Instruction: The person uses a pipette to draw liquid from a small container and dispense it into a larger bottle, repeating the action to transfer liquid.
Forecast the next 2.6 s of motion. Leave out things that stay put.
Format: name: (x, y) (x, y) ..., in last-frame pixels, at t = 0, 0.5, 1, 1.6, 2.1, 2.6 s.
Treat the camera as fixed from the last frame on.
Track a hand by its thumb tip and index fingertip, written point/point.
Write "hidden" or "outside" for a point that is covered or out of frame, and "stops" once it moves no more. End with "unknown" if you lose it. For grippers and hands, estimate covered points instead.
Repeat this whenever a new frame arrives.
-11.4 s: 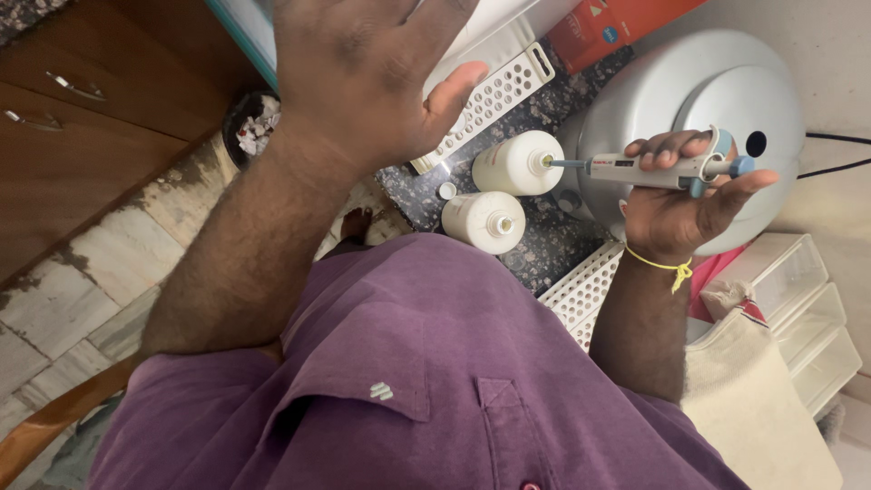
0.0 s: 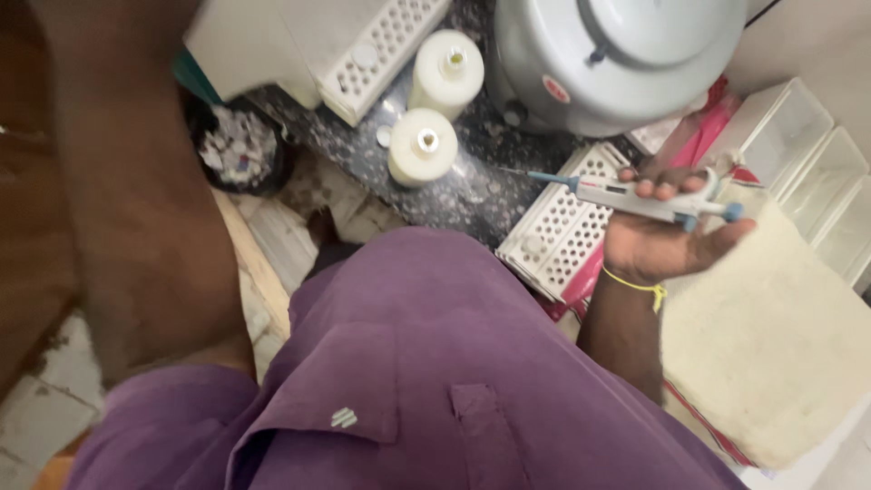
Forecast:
white and blue micropipette: (629, 199) (645, 138) (589, 103) (571, 75) (530, 60) (521, 59)
right hand: (751, 228)/(683, 191) (793, 178)/(738, 148) (726, 109)/(675, 85) (693, 48)/(636, 37) (626, 2)/(574, 6) (601, 2)/outside

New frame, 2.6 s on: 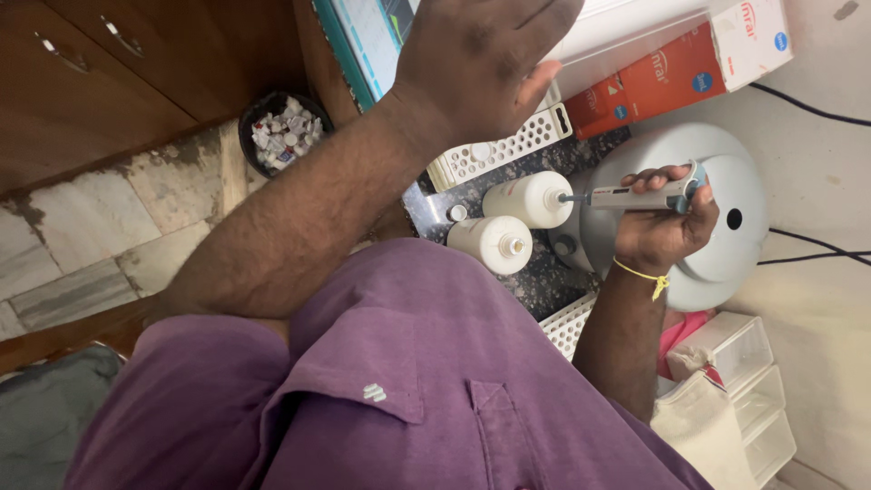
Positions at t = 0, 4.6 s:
white and blue micropipette: (637, 199) (662, 331)
right hand: (711, 191)/(680, 176) (745, 371)/(716, 350)

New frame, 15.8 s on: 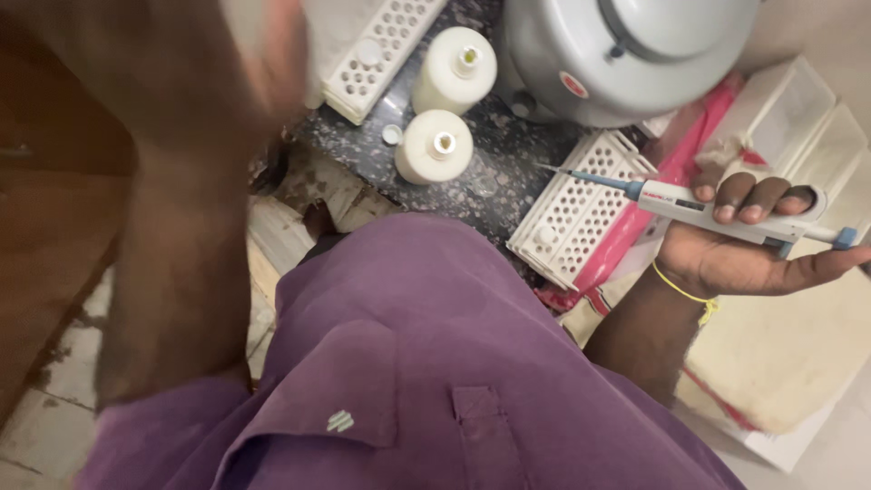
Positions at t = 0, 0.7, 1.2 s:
white and blue micropipette: (697, 210) (700, 264) (699, 277)
left hand: (357, 74)/(345, 42) (458, 200)/(451, 153) (472, 201)/(471, 173)
right hand: (857, 260)/(782, 215) (847, 325)/(770, 284) (838, 337)/(765, 297)

